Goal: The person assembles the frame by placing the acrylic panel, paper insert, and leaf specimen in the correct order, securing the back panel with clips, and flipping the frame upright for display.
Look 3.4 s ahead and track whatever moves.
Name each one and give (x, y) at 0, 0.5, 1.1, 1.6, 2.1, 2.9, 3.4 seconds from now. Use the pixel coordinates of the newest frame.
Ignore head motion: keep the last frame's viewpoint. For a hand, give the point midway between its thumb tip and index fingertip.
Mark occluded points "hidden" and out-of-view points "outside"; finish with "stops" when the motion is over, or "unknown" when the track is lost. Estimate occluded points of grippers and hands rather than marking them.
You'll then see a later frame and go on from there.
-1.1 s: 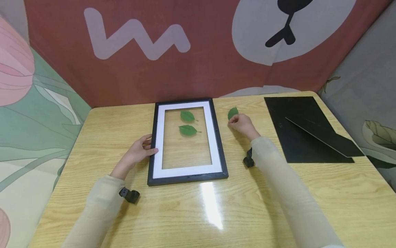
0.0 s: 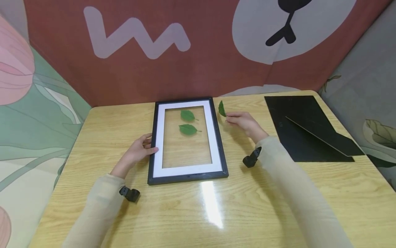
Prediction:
green leaf: (222, 109) (198, 124) (188, 137) (186, 147) stops
right hand: (229, 117) (208, 130) (201, 144) (201, 148) (203, 144) (211, 136) (250, 120)

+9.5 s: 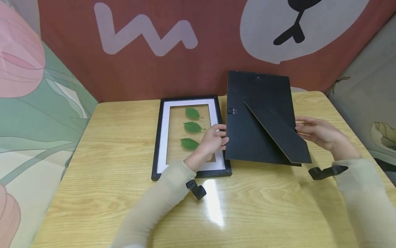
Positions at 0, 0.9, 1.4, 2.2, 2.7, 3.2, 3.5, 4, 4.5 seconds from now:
black picture frame with white mat: (191, 136) (191, 136) (191, 136) (191, 136) (168, 138) (168, 139) (170, 140) (201, 178) (201, 179)
black back panel with stand: hidden (231, 118) (214, 124) (209, 127) (204, 129) (201, 134) stops

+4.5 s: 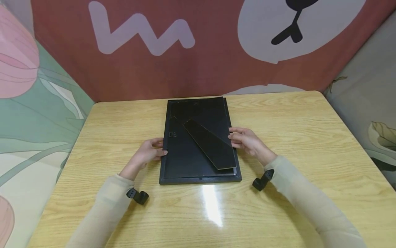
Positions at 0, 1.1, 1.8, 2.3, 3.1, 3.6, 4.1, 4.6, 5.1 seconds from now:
left hand: (168, 145) (167, 144) (172, 146) (175, 144) (202, 158) (210, 162) unknown
right hand: (231, 133) (230, 135) (232, 135) (232, 135) (235, 139) (236, 146) (237, 157) (234, 167) (235, 167)

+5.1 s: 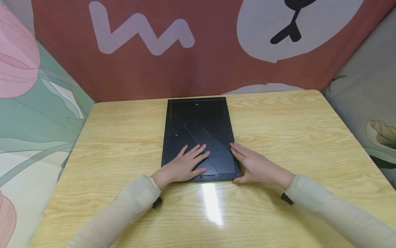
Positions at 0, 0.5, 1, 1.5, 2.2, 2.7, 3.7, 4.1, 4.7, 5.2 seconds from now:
right hand: (235, 166) (234, 165) (233, 165) (221, 166) (220, 171) unknown

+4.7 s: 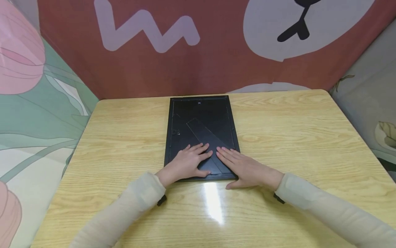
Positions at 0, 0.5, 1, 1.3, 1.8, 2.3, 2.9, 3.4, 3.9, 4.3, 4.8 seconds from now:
left hand: (214, 163) (214, 163) (213, 163) (213, 163) (213, 163) (190, 154) (172, 155) stops

